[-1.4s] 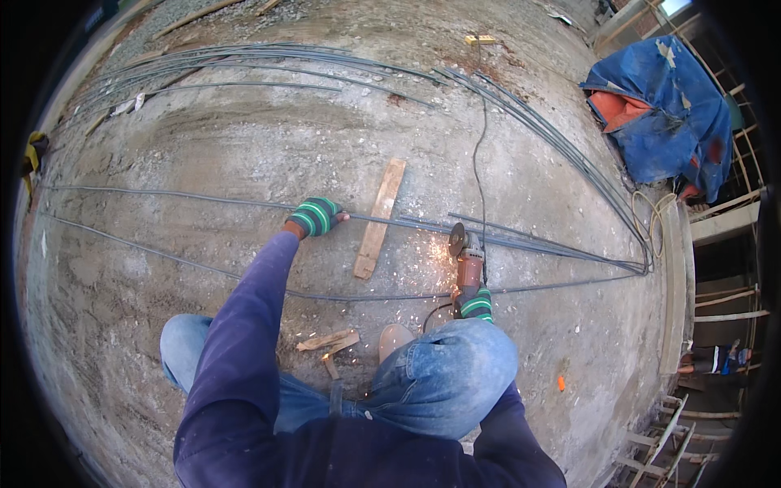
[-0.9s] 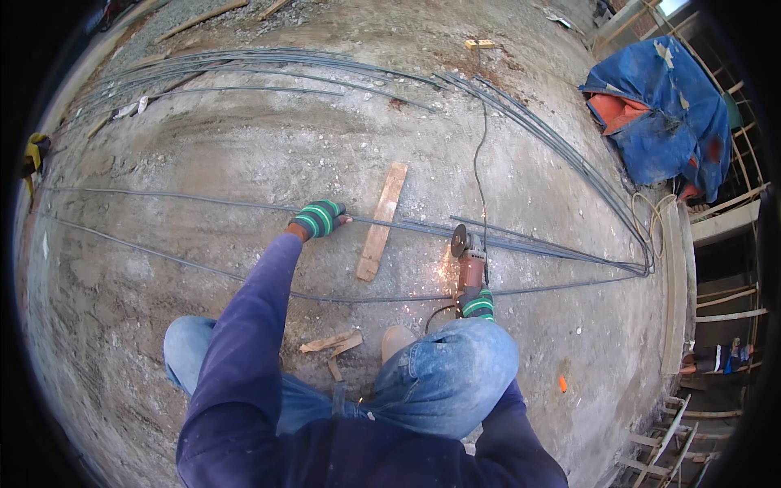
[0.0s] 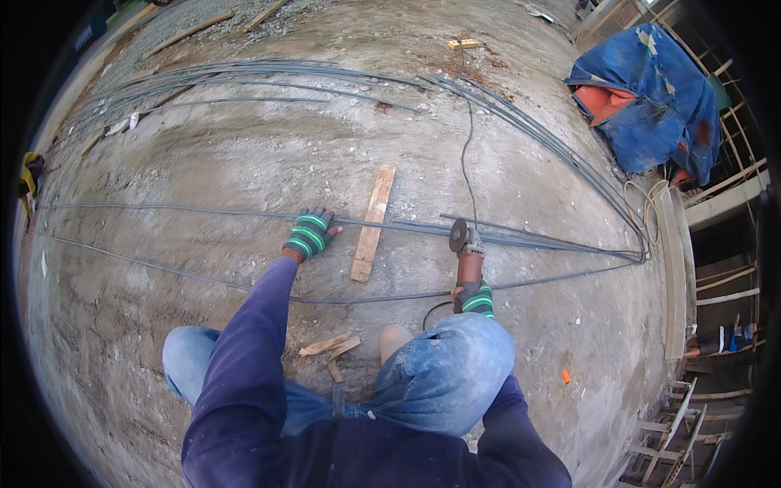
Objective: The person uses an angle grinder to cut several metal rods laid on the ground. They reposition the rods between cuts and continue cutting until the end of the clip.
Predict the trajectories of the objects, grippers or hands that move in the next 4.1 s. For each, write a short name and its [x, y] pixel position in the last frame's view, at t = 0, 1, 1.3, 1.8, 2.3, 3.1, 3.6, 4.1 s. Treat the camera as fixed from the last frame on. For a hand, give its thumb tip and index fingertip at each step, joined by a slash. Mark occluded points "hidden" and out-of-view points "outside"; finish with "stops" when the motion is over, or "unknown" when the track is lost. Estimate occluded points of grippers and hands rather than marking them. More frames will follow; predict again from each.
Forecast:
red angle grinder: [470, 260] [464, 262] [466, 263] [466, 262] [466, 263] [466, 262] [473, 267] [508, 283]
right hand: [454, 288]/[464, 280] [452, 290]/[463, 282] [453, 291]/[463, 282] [453, 291]/[462, 283] [453, 291]/[463, 283] [454, 293]/[464, 285] [459, 298]/[468, 291] [489, 308]/[496, 304]

